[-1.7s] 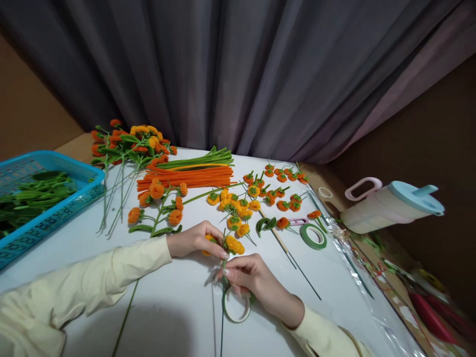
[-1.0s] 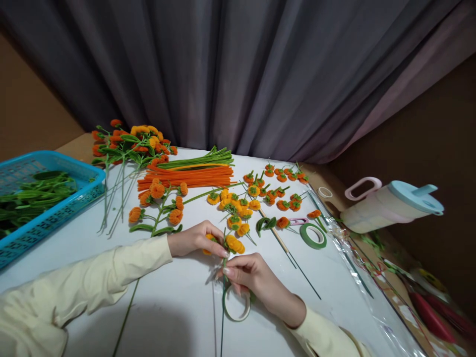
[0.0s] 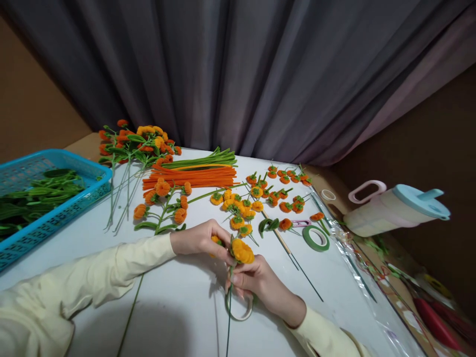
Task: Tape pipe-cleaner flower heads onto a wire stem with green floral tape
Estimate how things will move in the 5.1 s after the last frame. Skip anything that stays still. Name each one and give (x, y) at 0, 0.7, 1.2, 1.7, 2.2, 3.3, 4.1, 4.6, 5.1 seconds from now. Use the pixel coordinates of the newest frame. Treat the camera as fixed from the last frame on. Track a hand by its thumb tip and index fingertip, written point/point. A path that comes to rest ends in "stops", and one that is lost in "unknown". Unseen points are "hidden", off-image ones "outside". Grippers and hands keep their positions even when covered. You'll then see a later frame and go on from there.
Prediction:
wire stem with yellow pipe-cleaner flowers: (233, 264) (234, 274) (238, 268) (235, 270) (230, 266) (232, 268) (230, 271) (230, 267) (231, 265)
small green pipe-cleaner leaf: hidden (258, 245) (253, 232) hidden hidden hidden hidden hidden hidden
left hand: (235, 264)/(238, 263) (246, 278)/(221, 283) (224, 242)/(227, 239) (232, 271)/(237, 279) (238, 263)/(229, 268) (233, 263)/(236, 274) (230, 270)/(228, 281) (235, 268)/(232, 264) (234, 265)/(236, 260)
right hand: (227, 276)/(229, 296) (220, 294)/(222, 298) (233, 273)/(235, 290) (230, 268)/(239, 294) (226, 270)/(227, 291) (229, 277)/(221, 292) (228, 287)/(220, 301) (227, 279)/(224, 290) (224, 271)/(225, 288)

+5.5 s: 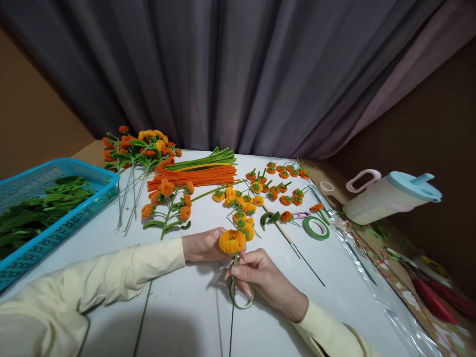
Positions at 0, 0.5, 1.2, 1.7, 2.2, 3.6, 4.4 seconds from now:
left hand: (237, 254)/(240, 256) (246, 250)/(240, 253) (245, 248)/(240, 255) (245, 246)/(242, 257) (243, 247)/(241, 257) (245, 244)/(241, 254) (247, 245)/(243, 254)
right hand: (231, 268)/(230, 283) (239, 264)/(239, 271) (235, 256)/(243, 280) (235, 257)/(240, 276) (236, 258)/(240, 267) (241, 258)/(241, 277) (239, 255)/(242, 270)

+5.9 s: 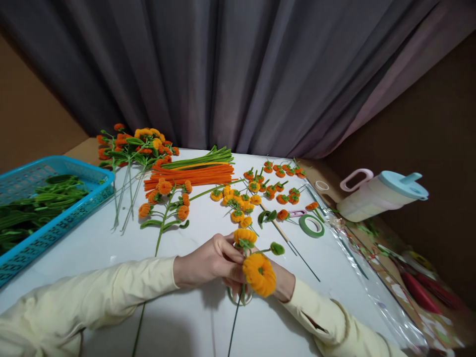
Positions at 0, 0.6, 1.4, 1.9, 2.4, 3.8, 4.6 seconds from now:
wire stem with yellow pipe-cleaner flowers: (246, 269) (244, 260) (246, 260) (248, 262) (237, 257) (240, 251) (239, 252)
small green pipe-cleaner leaf: (277, 248) (256, 227) (233, 231) (235, 226) hidden (257, 227) hidden
left hand: (257, 283)/(248, 287) (249, 259)/(250, 263) (254, 267)/(256, 252) (252, 270)/(257, 236) (231, 215)/(243, 213) (255, 222)/(240, 239) (246, 225)/(247, 234)
right hand: (230, 275)/(238, 274) (242, 263)/(244, 270) (242, 274)/(249, 275) (243, 281)/(242, 276) (231, 263)/(245, 278) (232, 257)/(243, 278) (230, 260)/(239, 279)

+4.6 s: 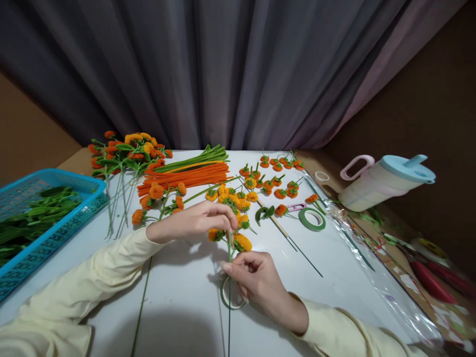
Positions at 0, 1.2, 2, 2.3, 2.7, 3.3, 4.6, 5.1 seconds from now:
left hand: (235, 225)/(237, 234) (225, 226)/(233, 228) (238, 236)/(236, 236) (241, 233)/(236, 237) (242, 237)/(240, 233) (239, 247)/(242, 236) (233, 251)/(241, 233) (233, 253)/(241, 239)
right hand: (222, 262)/(233, 281) (221, 276)/(239, 290) (224, 272)/(239, 285) (222, 275)/(238, 287) (221, 275)/(241, 287) (221, 271)/(240, 284) (223, 269)/(234, 283) (227, 276)/(220, 282)

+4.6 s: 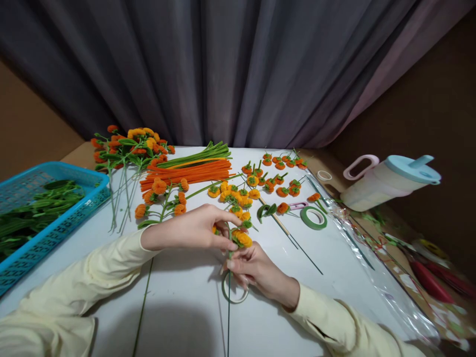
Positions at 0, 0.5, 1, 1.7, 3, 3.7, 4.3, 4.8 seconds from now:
left hand: (236, 247)/(244, 229) (236, 249)/(244, 236) (233, 248)/(243, 231) (219, 243)/(232, 219) (232, 259)/(236, 254) (231, 259)/(233, 259) (229, 275)/(231, 268) (246, 259)/(237, 263)
right hand: (226, 264)/(236, 278) (229, 271)/(222, 277) (225, 268)/(234, 278) (225, 267)/(234, 280) (225, 269)/(238, 287) (223, 273)/(239, 288) (222, 284)/(238, 303) (230, 275)/(231, 282)

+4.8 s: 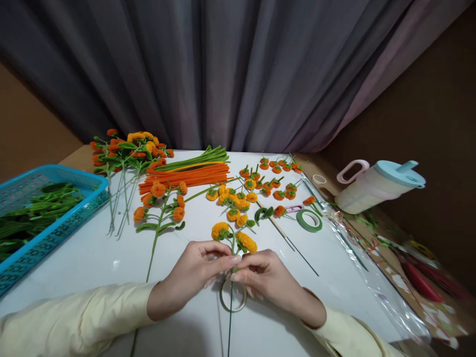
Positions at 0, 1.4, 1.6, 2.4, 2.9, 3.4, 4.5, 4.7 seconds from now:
wire stem with yellow pipe-cleaner flowers: (234, 255) (225, 250) (224, 249) stops
small green pipe-cleaner leaf: hidden (251, 232) (246, 242) (232, 246) hidden hidden hidden hidden
left hand: (244, 260)/(235, 264) (228, 253)/(224, 258) (228, 251)/(224, 256) (228, 248)/(222, 255) (229, 248)/(223, 254) (230, 249)/(224, 255) (229, 242)/(223, 257) (228, 241)/(222, 258)
right hand: (228, 276)/(229, 283) (252, 230)/(247, 234) (248, 235)/(247, 242) (243, 240)/(236, 233) (241, 244)/(240, 240) (241, 244)/(239, 236) (238, 247)/(231, 232) (240, 249)/(234, 231)

